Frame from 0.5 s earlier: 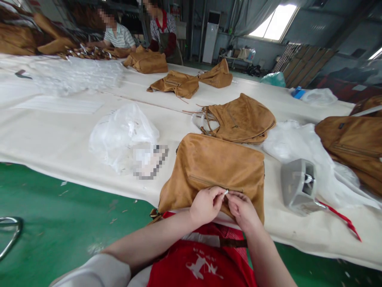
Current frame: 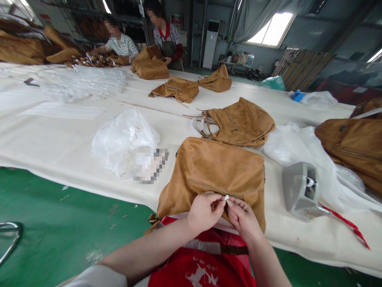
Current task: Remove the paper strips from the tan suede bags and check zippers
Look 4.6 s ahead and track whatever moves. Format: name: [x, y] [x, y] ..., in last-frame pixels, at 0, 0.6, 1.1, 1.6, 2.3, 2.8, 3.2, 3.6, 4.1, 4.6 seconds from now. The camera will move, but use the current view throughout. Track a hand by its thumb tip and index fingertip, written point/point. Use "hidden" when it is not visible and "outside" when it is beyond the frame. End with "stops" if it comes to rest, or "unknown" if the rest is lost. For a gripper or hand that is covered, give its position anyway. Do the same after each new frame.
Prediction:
left hand: [224, 203]/[225, 206] [220, 203]/[225, 196] [224, 201]/[227, 199] [235, 195]/[231, 194] [232, 189]/[230, 191] [233, 191]/[232, 189] [232, 186]/[233, 181] [214, 200]/[216, 169] [213, 203]/[213, 169] [201, 190]/[201, 166]
right hand: [228, 201]/[224, 203] [226, 199]/[224, 206] [228, 196]/[227, 212] [234, 206]/[230, 204] [235, 199]/[232, 199] [237, 192]/[237, 195] [238, 198]/[237, 200] [233, 198]/[230, 193] [234, 194]/[232, 195] [245, 200]/[243, 193]

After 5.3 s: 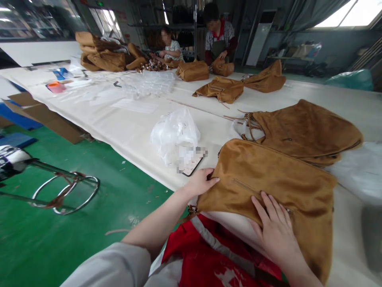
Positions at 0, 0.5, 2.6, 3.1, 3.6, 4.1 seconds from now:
tan suede bag with zipper: [270, 187] [270, 169] [271, 175] stops
long white paper sleeve: hidden hidden hidden outside [273, 211] [193, 228]
left hand: [218, 179]/[217, 180] [236, 166]/[233, 166] unknown
right hand: [251, 217]/[253, 198] [266, 196]/[267, 182] outside outside [267, 236]/[264, 218] [203, 224]/[192, 217]

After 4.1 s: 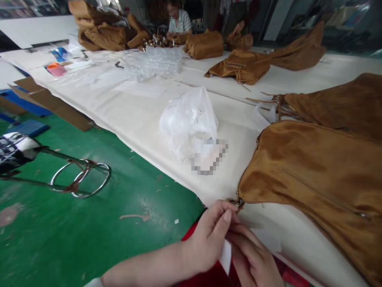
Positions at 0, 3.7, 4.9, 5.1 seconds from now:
tan suede bag with zipper: [319, 175] [280, 172] [305, 182] [311, 186]
long white paper sleeve: [226, 255] [193, 241] [207, 257] [211, 247]
left hand: [227, 206]/[235, 212] [197, 248]/[192, 247] [213, 272]/[204, 264] [216, 259]/[208, 256]
right hand: [238, 248]/[222, 238] [234, 265]/[230, 257] [234, 245]/[227, 241] [224, 249]/[218, 242]

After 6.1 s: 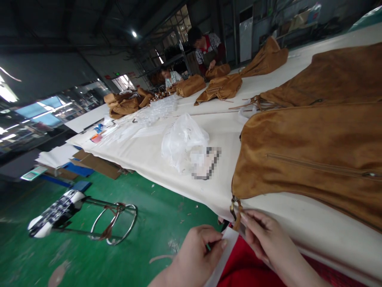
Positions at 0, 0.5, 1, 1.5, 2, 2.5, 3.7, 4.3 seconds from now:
tan suede bag with zipper: [313, 158] [314, 156] [318, 158] [312, 159] [307, 160] [304, 162] [309, 161] [315, 175]
long white paper sleeve: [227, 246] [233, 226] [237, 226] [235, 236] [237, 231] [230, 223] [228, 218] [231, 242]
left hand: [225, 241]/[219, 260] [229, 221]/[232, 234] [241, 219]/[247, 231] [241, 242]/[244, 250] [234, 224]/[236, 242] [229, 211]/[232, 225] [222, 209]/[229, 214] [227, 237]/[234, 236]
right hand: [240, 213]/[237, 221] [245, 208]/[239, 203] [241, 203]/[237, 210] [239, 210]/[242, 221] [240, 210]/[240, 222] [235, 211]/[230, 215] [232, 201]/[239, 215] [235, 235]/[235, 245]

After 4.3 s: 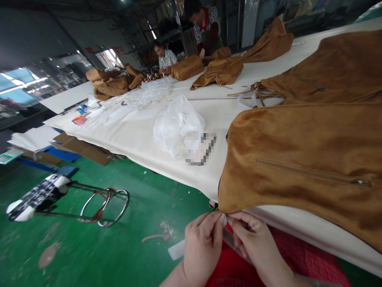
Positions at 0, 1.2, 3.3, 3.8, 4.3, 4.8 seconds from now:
long white paper sleeve: [222, 223] [208, 220] hidden hidden [221, 220] [219, 219]
left hand: [219, 219]/[225, 217] [213, 217]/[211, 212] unknown
right hand: [226, 217]/[225, 226] [219, 212]/[217, 217] unknown

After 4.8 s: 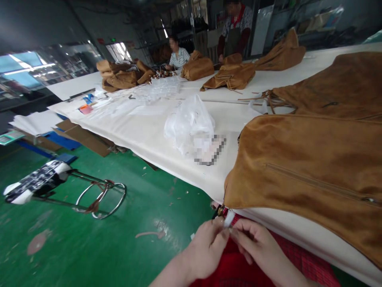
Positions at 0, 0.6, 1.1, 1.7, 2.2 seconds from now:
long white paper sleeve: [228, 220] [223, 220] [225, 220] [223, 236] [226, 239]
left hand: [230, 225]/[229, 241] [223, 215]/[221, 233] unknown
right hand: [229, 228]/[237, 245] [239, 231]/[244, 246] [225, 230]/[231, 244] [229, 235]/[233, 246] [225, 227]/[232, 238]

